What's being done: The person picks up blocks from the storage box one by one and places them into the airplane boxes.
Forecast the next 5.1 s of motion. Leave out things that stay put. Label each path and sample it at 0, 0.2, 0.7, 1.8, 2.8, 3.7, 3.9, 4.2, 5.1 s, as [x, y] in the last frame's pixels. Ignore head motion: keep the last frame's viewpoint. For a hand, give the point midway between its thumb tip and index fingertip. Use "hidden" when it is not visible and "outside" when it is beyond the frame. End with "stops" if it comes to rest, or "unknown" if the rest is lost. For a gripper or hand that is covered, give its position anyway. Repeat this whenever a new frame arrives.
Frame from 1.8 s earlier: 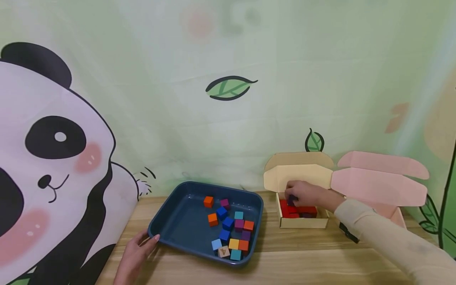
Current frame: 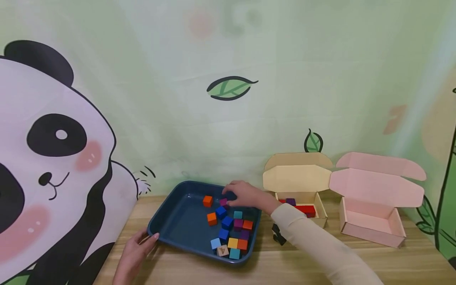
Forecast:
blue block: [221, 212] [221, 212] [221, 212] [219, 212] [222, 203] [248, 194] [257, 191] [273, 191] [300, 193]
right hand: [223, 195] [219, 196] [216, 206] [216, 207] [218, 199] [241, 191] [249, 189] [263, 188] [288, 191]

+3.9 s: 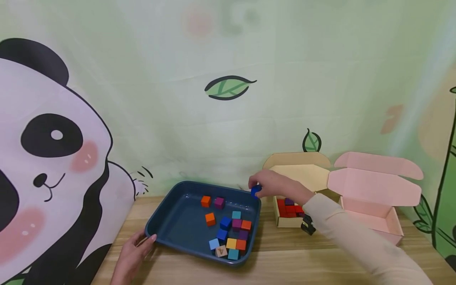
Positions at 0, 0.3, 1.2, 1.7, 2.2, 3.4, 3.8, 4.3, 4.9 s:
blue block: [256, 191] [271, 191] [299, 193] [298, 195] [298, 198] hidden [298, 202] stops
right hand: [248, 189] [261, 188] [287, 191] [287, 193] [288, 194] [272, 189] [236, 192] [209, 206] [206, 213]

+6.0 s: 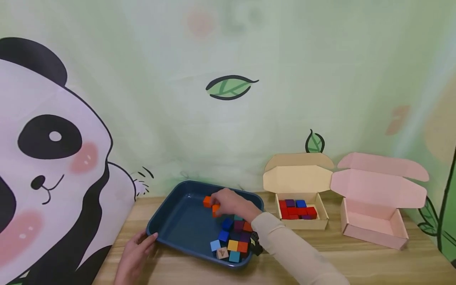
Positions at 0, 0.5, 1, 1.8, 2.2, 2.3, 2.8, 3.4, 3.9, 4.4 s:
orange block: [216, 211] [229, 204] [258, 198] [291, 200] [303, 206] [306, 206] [314, 211] [312, 214] [317, 218] [317, 218]
right hand: [211, 205] [223, 200] [250, 193] [281, 196] [293, 201] [295, 201] [304, 207] [303, 210] [281, 198] [231, 198]

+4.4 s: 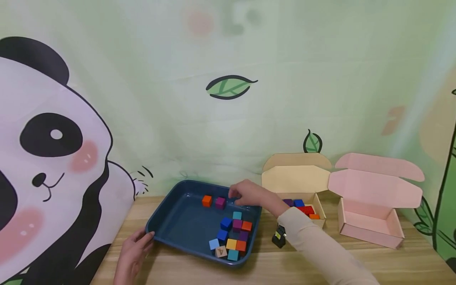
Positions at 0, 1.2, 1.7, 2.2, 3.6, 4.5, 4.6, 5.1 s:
magenta block: [220, 203] [216, 203] [217, 202] [224, 197] [270, 199] [301, 196] [304, 196] [305, 199]
right hand: [230, 196] [215, 200] [213, 198] [220, 192] [262, 193] [291, 192] [293, 193] [295, 197]

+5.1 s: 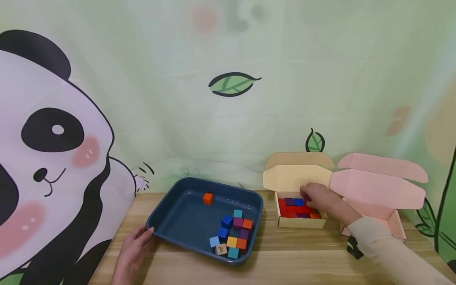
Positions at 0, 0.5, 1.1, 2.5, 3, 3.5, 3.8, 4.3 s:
blue block: [227, 222] [227, 222] [227, 222] [227, 223] [219, 211] [223, 209] [227, 206] [235, 202]
right hand: [296, 196] [295, 196] [291, 193] [220, 215] [216, 207] [220, 203] [223, 202] [230, 199]

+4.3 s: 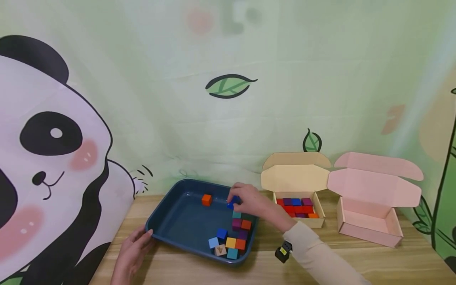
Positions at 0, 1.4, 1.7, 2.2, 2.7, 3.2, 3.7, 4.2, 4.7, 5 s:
blue block: [233, 203] [268, 199] [273, 198] [285, 197] [306, 195] [334, 199] [350, 207] [350, 210] [352, 218] [352, 218]
right hand: [229, 200] [260, 196] [265, 195] [278, 194] [295, 193] [320, 197] [336, 204] stops

